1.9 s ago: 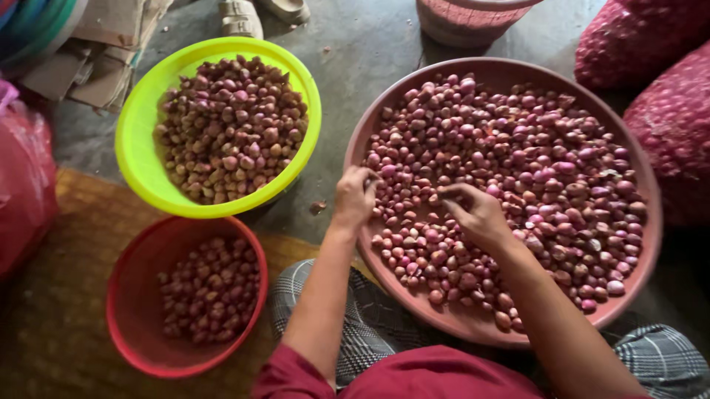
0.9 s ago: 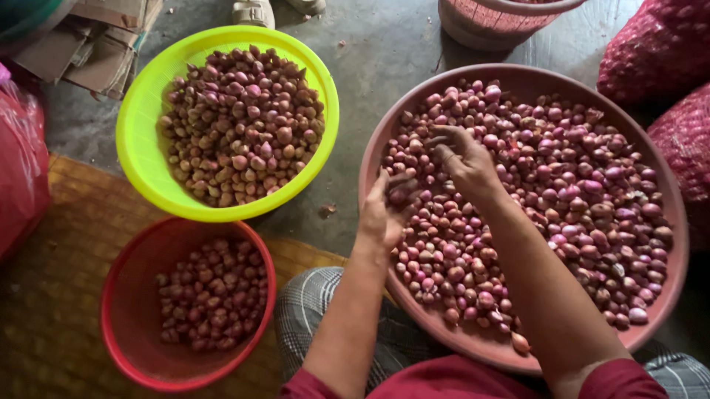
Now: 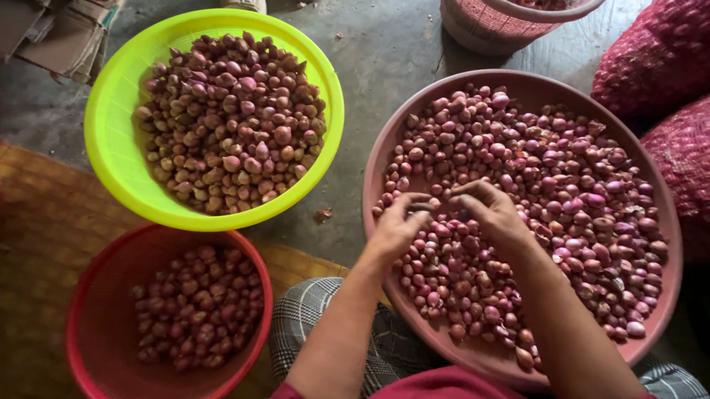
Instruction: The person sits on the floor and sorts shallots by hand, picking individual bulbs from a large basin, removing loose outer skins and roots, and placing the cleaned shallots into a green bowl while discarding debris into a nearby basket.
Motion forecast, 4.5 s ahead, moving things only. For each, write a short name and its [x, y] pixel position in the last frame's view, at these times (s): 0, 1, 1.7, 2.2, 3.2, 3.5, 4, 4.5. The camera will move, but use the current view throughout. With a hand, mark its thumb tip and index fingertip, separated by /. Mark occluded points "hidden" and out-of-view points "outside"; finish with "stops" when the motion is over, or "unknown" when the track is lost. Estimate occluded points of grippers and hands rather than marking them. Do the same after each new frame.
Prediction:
handful of shallots: [417, 211] [409, 210] [404, 215] [402, 220] [408, 229] [398, 221] [413, 219] [421, 229]
left hand: [425, 213]/[428, 200] [424, 206]/[425, 203] [409, 198]/[413, 198] [425, 220]/[422, 214] [407, 200]/[423, 213] [399, 201]/[408, 204] [428, 212]/[428, 210] [442, 229]/[440, 229]
right hand: [455, 201]/[448, 195] [457, 184]/[458, 178] [450, 202]/[449, 188] [440, 208]/[438, 208] [496, 172]/[496, 155] [410, 170]/[395, 148] [430, 227]/[434, 203] [451, 204]/[452, 195]

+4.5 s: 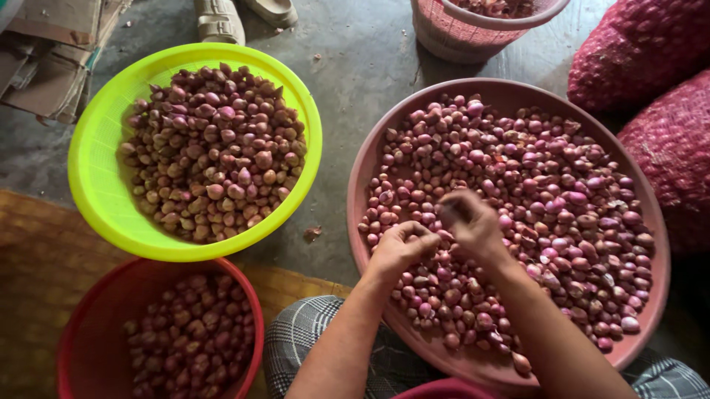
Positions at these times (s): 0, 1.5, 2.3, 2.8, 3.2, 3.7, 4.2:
handful of shallots: [414, 239] [389, 236] [389, 226] [396, 227] [396, 219] [403, 222] [396, 215]
left hand: [434, 237]/[433, 238] [392, 208]/[394, 211] [407, 217]/[408, 218] [417, 227]/[413, 223] [411, 220]/[408, 209] [413, 217]/[416, 212] [419, 213]/[408, 206]
right hand: [441, 212]/[440, 203] [411, 197]/[410, 180] [413, 209]/[412, 186] [419, 211]/[418, 188] [420, 219]/[422, 188] [424, 217]/[426, 190] [429, 228]/[417, 199]

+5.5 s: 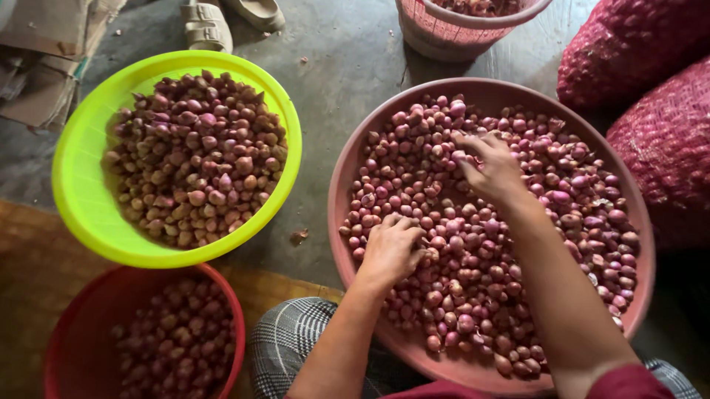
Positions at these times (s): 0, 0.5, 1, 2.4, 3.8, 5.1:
handful of shallots: hidden [394, 227] [412, 232] [394, 225] [372, 226] [380, 225]
left hand: [422, 252]/[421, 235] [410, 220]/[406, 212] [416, 229]/[421, 219] [410, 220]/[412, 215] [370, 194]/[376, 207] [377, 202]/[379, 200]
right hand: [461, 164]/[453, 143] [448, 225]/[445, 204] [431, 230]/[434, 193] [455, 238]/[453, 228] [438, 218]/[434, 197] [473, 221]/[461, 211]

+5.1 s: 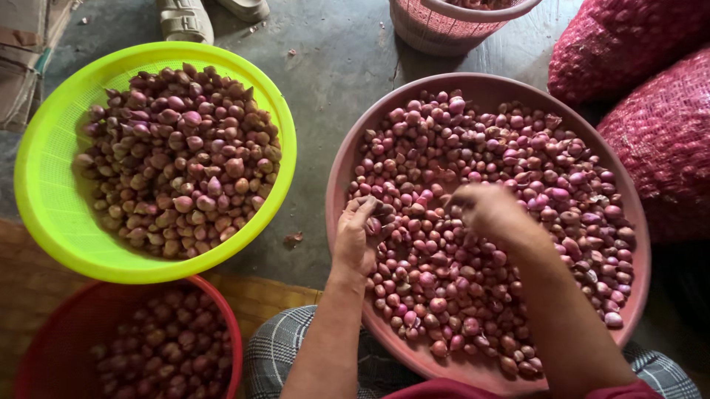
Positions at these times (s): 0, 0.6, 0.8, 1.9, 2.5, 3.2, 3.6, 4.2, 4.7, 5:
handful of shallots: [374, 224] [376, 225] [379, 226] [395, 226] [391, 227] [397, 231] [399, 237] [394, 234] [406, 242] [403, 230]
left hand: [370, 201]/[373, 199] [375, 201]/[377, 199] [378, 201]/[381, 198] [396, 201]/[403, 204] [391, 207]/[399, 211] [404, 207]/[397, 216] [408, 217]/[410, 221] [399, 212]/[399, 216] [404, 216]/[417, 209] [403, 213]/[407, 203]
right hand: [467, 218]/[454, 208] [461, 175]/[455, 160] [472, 168]/[462, 161] [496, 171]/[491, 153] [450, 191]/[450, 180] [505, 190]/[502, 179] [456, 210]/[457, 205] [494, 180]/[493, 167] [434, 217]/[419, 192] [433, 223]/[436, 185]

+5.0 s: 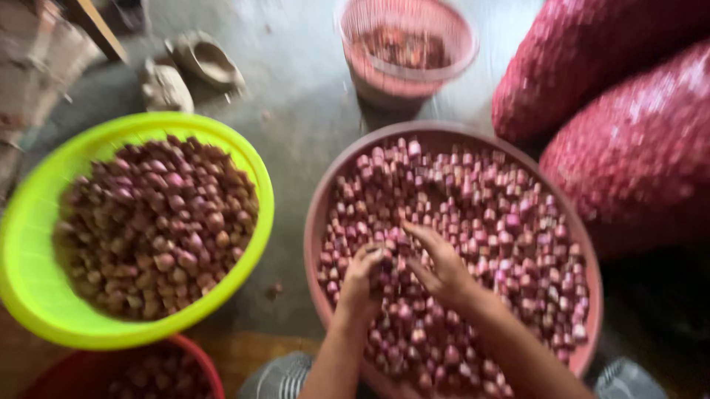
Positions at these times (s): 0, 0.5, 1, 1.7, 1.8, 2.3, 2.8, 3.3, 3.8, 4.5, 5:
large pink basin of shallots: [453, 272] [453, 272] [453, 272] [469, 261] stops
handful of shallots: [382, 269] [372, 271] [199, 318] hidden hidden hidden hidden hidden hidden hidden hidden
handful of shallots: hidden hidden hidden hidden hidden hidden hidden hidden [358, 260] [349, 248] [362, 256]
left hand: [380, 253]/[383, 243] [373, 245]/[379, 233] [209, 286]/[193, 280] [338, 307]/[338, 300] [346, 326]/[344, 319] [361, 256]/[357, 231] [408, 284]/[402, 265] [328, 239]/[327, 231] [373, 250]/[373, 244] [348, 242]/[356, 235] [362, 256]/[373, 247]
right hand: [408, 260]/[407, 224] [382, 288]/[379, 246] [394, 274]/[384, 240] [440, 391]/[397, 348] [469, 398]/[420, 356] [402, 304]/[382, 279] [430, 251]/[430, 227] [361, 244]/[346, 230] [430, 238]/[424, 227] [384, 253]/[380, 242] [431, 266]/[421, 255]

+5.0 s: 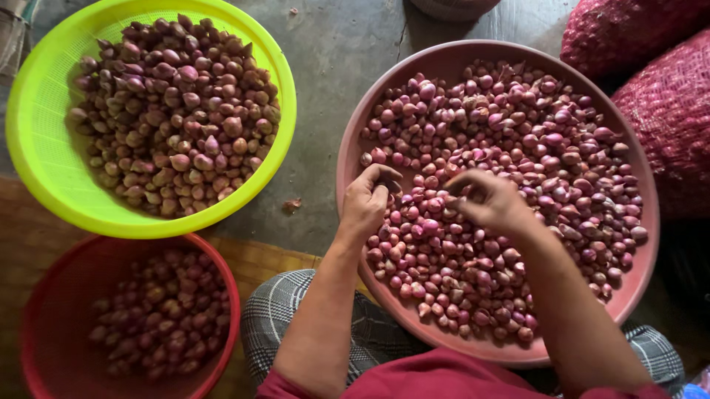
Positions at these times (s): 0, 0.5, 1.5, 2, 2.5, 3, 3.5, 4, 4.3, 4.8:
handful of shallots: [384, 185] [386, 192] [409, 238] [408, 213] [384, 198] [378, 200] [398, 201] [363, 185] stops
left hand: [384, 185]/[397, 177] [394, 194]/[400, 184] [418, 250]/[415, 237] [416, 189]/[422, 203] [371, 171]/[392, 176] [376, 170]/[388, 174] [412, 182]/[416, 182] [349, 166]/[367, 160] [337, 164]/[354, 158] [342, 164]/[356, 164]
right hand: [455, 204]/[447, 191] [439, 215]/[433, 196] [521, 183]/[508, 168] [421, 162]/[415, 143] [399, 170]/[399, 152] [414, 122]/[410, 107] [423, 187]/[420, 179] [406, 166]/[395, 135] [411, 251]/[397, 225] [390, 191]/[392, 185]

